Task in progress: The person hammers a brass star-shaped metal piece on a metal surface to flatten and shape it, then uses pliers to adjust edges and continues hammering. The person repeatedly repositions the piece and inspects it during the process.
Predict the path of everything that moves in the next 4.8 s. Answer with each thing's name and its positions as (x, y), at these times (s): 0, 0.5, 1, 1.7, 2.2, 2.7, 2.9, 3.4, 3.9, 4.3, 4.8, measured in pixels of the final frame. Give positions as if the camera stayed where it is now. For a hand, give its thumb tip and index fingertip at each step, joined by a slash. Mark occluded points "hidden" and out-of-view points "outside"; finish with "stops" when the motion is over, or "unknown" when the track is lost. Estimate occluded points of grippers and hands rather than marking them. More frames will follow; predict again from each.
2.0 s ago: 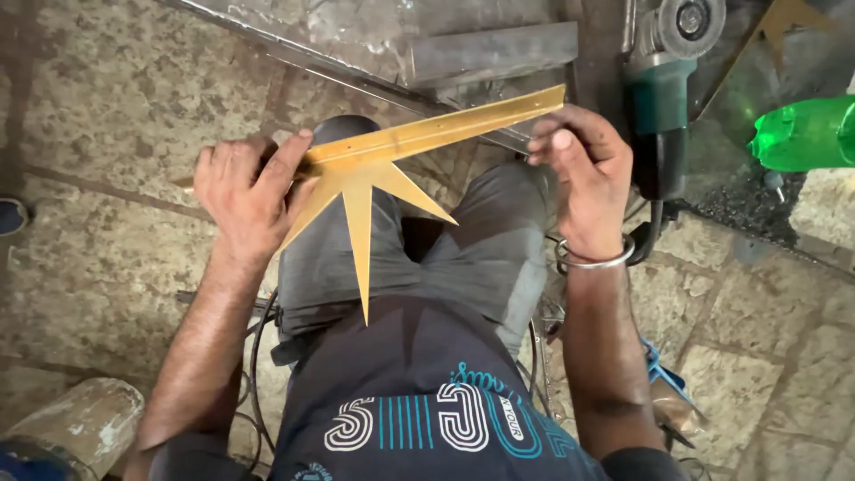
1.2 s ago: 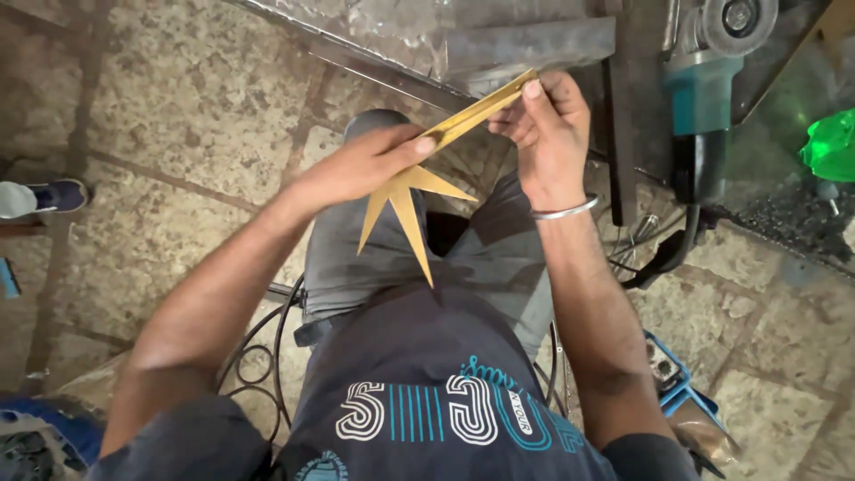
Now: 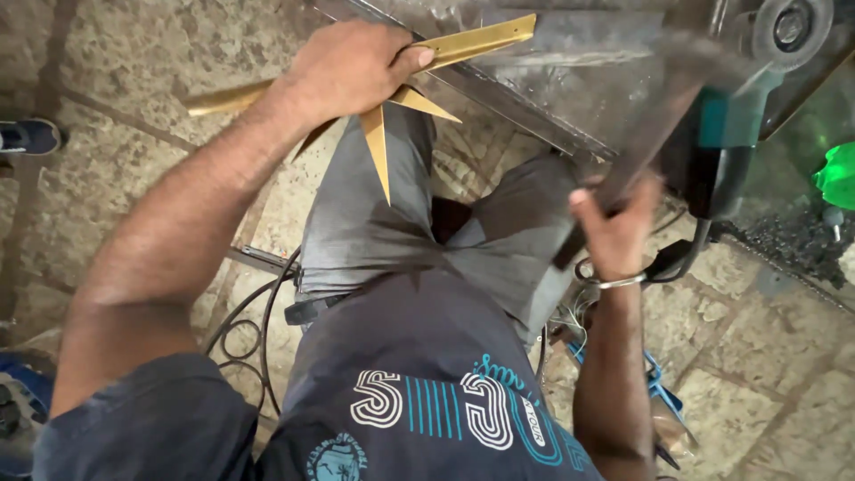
brass half-star metal piece: (374, 83) (373, 74) (372, 73) (375, 76) (373, 77) (374, 81) (373, 80) (372, 77) (370, 80) (399, 112) (462, 214)
hammer: (644, 144) (553, 133) (546, 128) (559, 127) (559, 131) (565, 126) (577, 132) (572, 127) (557, 126) (648, 108) (758, 52)
left hand: (428, 55)/(401, 64) (432, 51)/(405, 56) (427, 51)/(401, 58) (430, 52)/(401, 58) (430, 53)/(397, 62) (426, 53)/(390, 62) (426, 53)/(392, 62) (426, 49)/(388, 62) (424, 51)/(389, 62) (427, 93)/(412, 127) (505, 169)/(482, 220)
right hand: (578, 195)/(616, 177) (536, 182)/(559, 169) (548, 179)/(573, 175) (541, 176)/(568, 169) (544, 178)/(570, 162) (546, 176)/(571, 172) (559, 177)/(582, 174) (547, 174)/(571, 167) (542, 176)/(568, 166) (617, 157)/(646, 145) (649, 100)/(658, 32)

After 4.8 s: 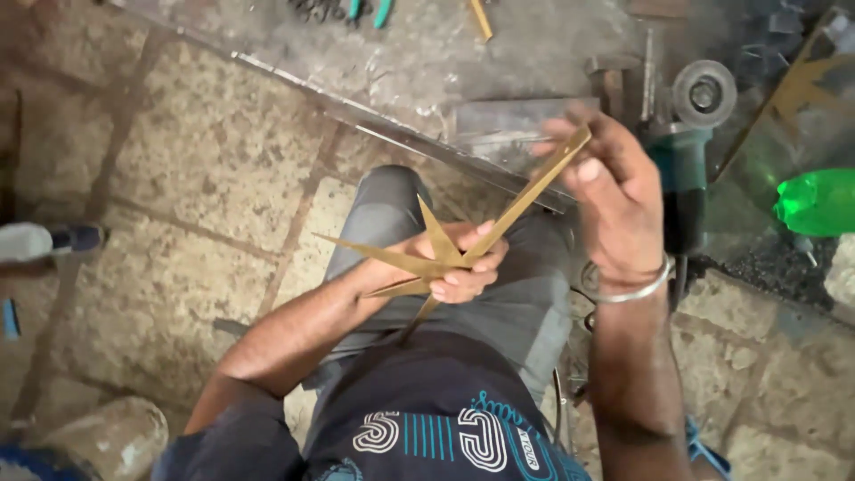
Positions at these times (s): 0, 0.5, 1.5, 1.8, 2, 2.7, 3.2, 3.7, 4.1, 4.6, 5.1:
brass half-star metal piece: (452, 265) (462, 257) (431, 225) (402, 208) (405, 212) (421, 208) (367, 182) (354, 185) (352, 156) (358, 150) (359, 143)
hammer: (615, 104) (615, 104) (615, 104) (615, 104) (615, 104) (615, 104) (601, 145) (608, 147) (569, 196) (544, 209) (541, 197)
left hand: (485, 223)/(473, 269) (439, 248)/(471, 257) (416, 240)/(434, 261) (386, 229)/(376, 233) (388, 235)/(386, 225) (391, 235)/(383, 200) (353, 193)/(345, 203) (349, 203)/(329, 230) (345, 171)/(330, 184) (354, 167)/(345, 167) (356, 158)/(324, 164)
right hand: (582, 155)/(580, 105) (626, 138)/(607, 131) (595, 151)/(584, 143) (603, 160)/(579, 141) (602, 164)/(580, 142) (595, 173)/(583, 146) (603, 169)/(634, 145) (611, 150)/(623, 144) (574, 227)/(578, 221) (546, 251)/(552, 251) (551, 230)/(571, 216)

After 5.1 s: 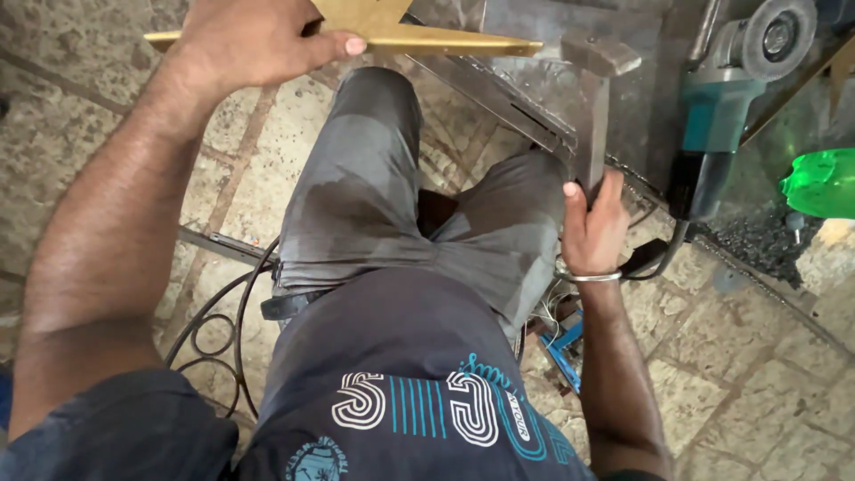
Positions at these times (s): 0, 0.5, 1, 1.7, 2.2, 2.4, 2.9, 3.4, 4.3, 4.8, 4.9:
brass half-star metal piece: (363, 27) (362, 41) (363, 40) (371, 35) (365, 31) (371, 31) (371, 24) (371, 22) (385, 40) stops
hammer: (590, 144) (579, 130) (625, 119) (589, 132) (610, 137) (602, 140) (611, 138) (611, 122) (604, 135) (613, 126) (612, 128)
left hand: (358, 47)/(311, 47) (361, 65)/(336, 39) (362, 70)/(318, 54) (370, 65)/(338, 37) (368, 58)/(324, 47) (372, 61)/(324, 47) (367, 48)/(318, 47) (368, 47)/(326, 41) (362, 63)/(323, 22) (372, 35)/(335, 76) (373, 29)/(332, 74)
right hand: (570, 182)/(593, 169) (568, 171)/(596, 157) (599, 165)/(625, 160) (576, 177)/(601, 164) (588, 182)/(607, 168) (583, 183)/(602, 172) (586, 181)/(611, 167) (588, 172)/(619, 155) (585, 176)/(586, 188) (593, 176)/(609, 162) (593, 175)/(615, 155)

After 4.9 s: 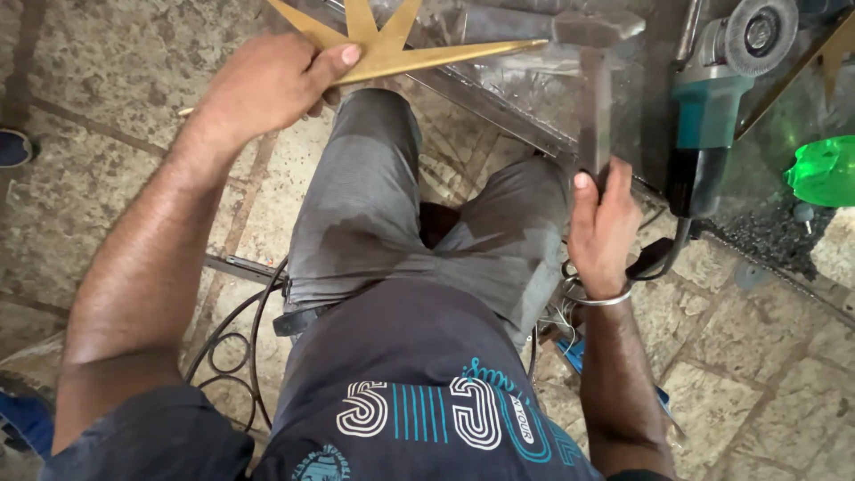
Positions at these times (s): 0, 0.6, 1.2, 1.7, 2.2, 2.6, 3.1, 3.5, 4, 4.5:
hammer: (594, 127) (654, 123) (606, 120) (633, 123) (634, 134) (664, 136) (578, 109) (587, 110) (586, 108) (568, 109)
left hand: (356, 49)/(321, 94) (354, 48)/(309, 77) (353, 53)/(305, 78) (358, 53)/(309, 74) (356, 48)/(306, 67) (357, 62)/(324, 51) (357, 72)/(321, 41) (353, 76)/(323, 40) (357, 74)/(321, 49) (355, 73)/(324, 39)
right hand: (582, 174)/(603, 153) (627, 180)/(635, 171) (593, 173)/(615, 164) (610, 176)/(615, 177) (608, 185)/(621, 173) (630, 179)/(631, 174) (573, 157)/(599, 147) (581, 156)/(606, 150) (577, 151)/(604, 152) (563, 153)/(592, 148)

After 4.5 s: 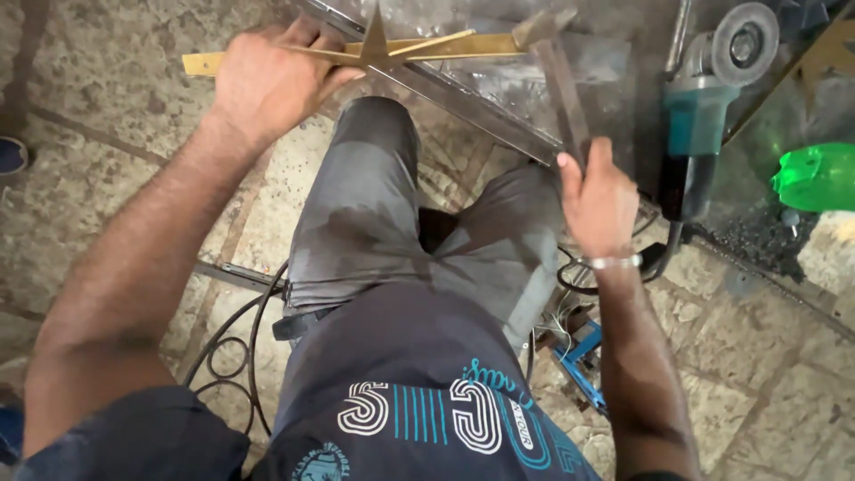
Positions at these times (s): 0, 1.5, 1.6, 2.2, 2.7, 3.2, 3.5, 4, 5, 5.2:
brass half-star metal piece: (373, 52) (376, 69) (376, 73) (379, 75) (375, 76) (375, 79) (374, 80) (377, 88) (371, 75) (371, 74)
hammer: (568, 114) (590, 129) (634, 129) (569, 131) (579, 139) (606, 143) (603, 130) (629, 125) (581, 116) (620, 112)
left hand: (361, 77)/(331, 44) (338, 81)/(320, 50) (338, 87)/(326, 51) (333, 84)/(337, 42) (333, 83)/(336, 43) (339, 85)/(336, 37) (342, 94)/(334, 46) (364, 100)/(365, 132) (359, 103)/(338, 98) (359, 102)/(338, 98)
right hand: (563, 156)/(591, 151) (586, 176)/(586, 172) (609, 179)/(623, 167) (557, 174)/(569, 177) (555, 174)/(579, 170) (577, 175)/(591, 172) (574, 167)/(585, 166) (581, 168)/(610, 153) (577, 166)/(608, 135) (603, 161)/(636, 131)

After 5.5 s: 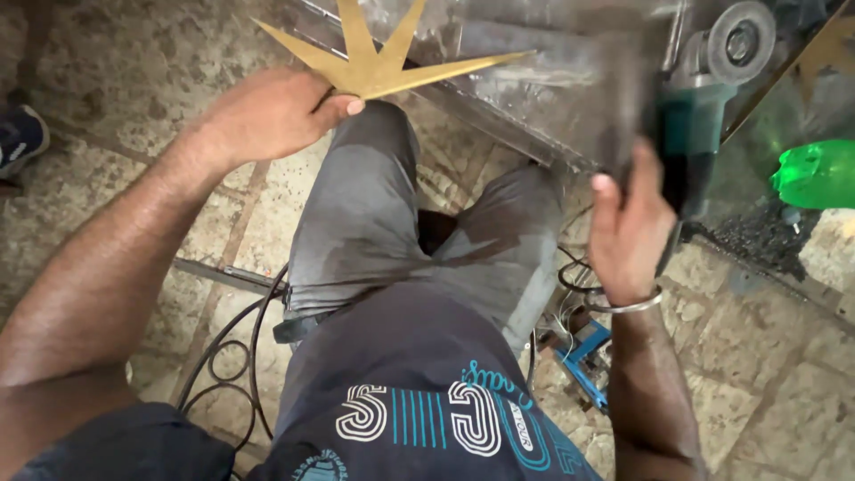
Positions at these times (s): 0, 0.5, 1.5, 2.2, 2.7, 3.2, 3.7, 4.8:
brass half-star metal piece: (369, 79) (365, 83) (366, 86) (382, 133) (387, 136) (387, 174) (435, 175) (435, 169)
hammer: (624, 118) (614, 121) (621, 118) (611, 99) (609, 105) (648, 138) (591, 122) (580, 91)
left hand: (354, 106)/(344, 90) (353, 108)/(338, 103) (354, 113)/(339, 106) (346, 146)/(326, 115) (373, 157)/(370, 180) (359, 191)/(364, 235) (413, 194)/(425, 243) (417, 190)/(428, 235)
right hand: (603, 171)/(641, 137) (597, 169)/(621, 141) (602, 164)/(638, 139) (605, 127)/(642, 104) (603, 137)/(632, 123) (637, 175)/(626, 181) (577, 161)/(582, 159) (580, 133)/(593, 143)

